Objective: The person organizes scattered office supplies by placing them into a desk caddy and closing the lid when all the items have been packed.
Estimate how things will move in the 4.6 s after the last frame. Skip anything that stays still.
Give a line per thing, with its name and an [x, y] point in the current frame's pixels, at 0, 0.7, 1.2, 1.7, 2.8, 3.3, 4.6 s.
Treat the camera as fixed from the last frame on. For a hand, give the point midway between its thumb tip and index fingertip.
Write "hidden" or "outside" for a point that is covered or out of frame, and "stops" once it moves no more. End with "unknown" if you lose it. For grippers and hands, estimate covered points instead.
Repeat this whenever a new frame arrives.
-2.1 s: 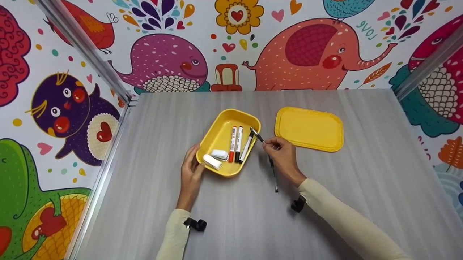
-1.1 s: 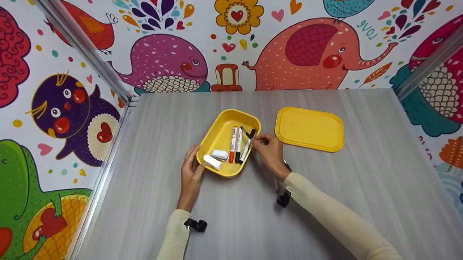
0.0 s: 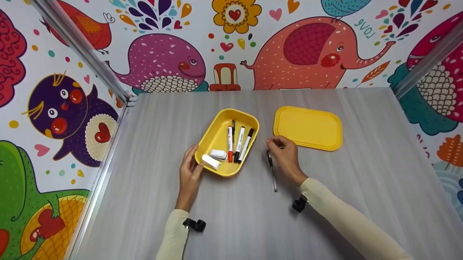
black-capped pen: [289, 171] [289, 171] [289, 171] [292, 174] [291, 167] [290, 162] [265, 148]
right hand: [267, 145] [275, 151] [280, 161] [283, 167] [286, 172] [285, 168] [260, 154]

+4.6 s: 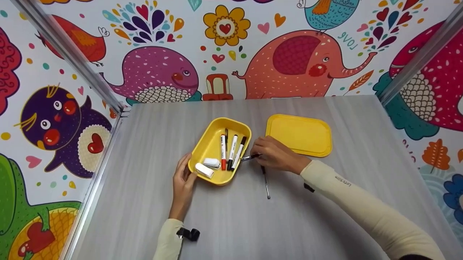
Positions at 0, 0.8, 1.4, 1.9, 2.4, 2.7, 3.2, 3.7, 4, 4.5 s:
black-capped pen: [257, 155] [240, 153] [236, 153] stops
right hand: [253, 161] [237, 158] [231, 158] [228, 157] [236, 159] [244, 163] [258, 170] [262, 178] stops

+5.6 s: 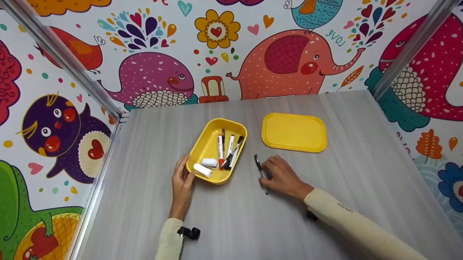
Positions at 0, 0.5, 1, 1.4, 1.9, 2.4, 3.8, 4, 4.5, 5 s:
black-capped pen: [261, 174] [265, 170] [265, 167] [266, 155] [253, 151] [243, 150] [232, 151] [227, 145] stops
right hand: [260, 177] [265, 174] [267, 172] [267, 161] [255, 157] [245, 154] [239, 146] [242, 146] [258, 154] [272, 155]

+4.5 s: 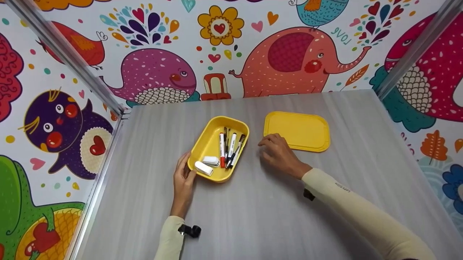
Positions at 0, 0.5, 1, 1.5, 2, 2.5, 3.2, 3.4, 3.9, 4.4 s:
left hand: [192, 163] [191, 162] [218, 159] [252, 162] [264, 157] [269, 153] [271, 150] stops
right hand: [260, 153] [274, 154] [296, 147] [320, 144] [326, 148] stops

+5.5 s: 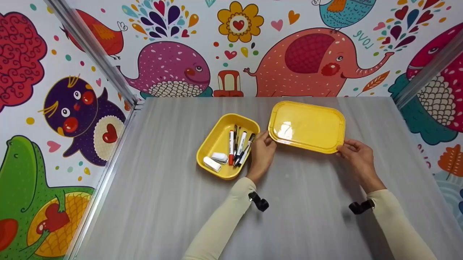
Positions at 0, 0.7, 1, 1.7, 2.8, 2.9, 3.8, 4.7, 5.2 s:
yellow plastic lid: [307, 127] [300, 125] [297, 123] [294, 117] [270, 128] [270, 130] [248, 143] [236, 144] [232, 144]
left hand: [271, 139] [262, 135] [259, 136] [264, 125] [249, 126] [248, 127] [225, 138] [211, 139] [208, 140]
right hand: [339, 147] [331, 143] [328, 141] [321, 139] [288, 157] [295, 145] [267, 157] [248, 160] [246, 159]

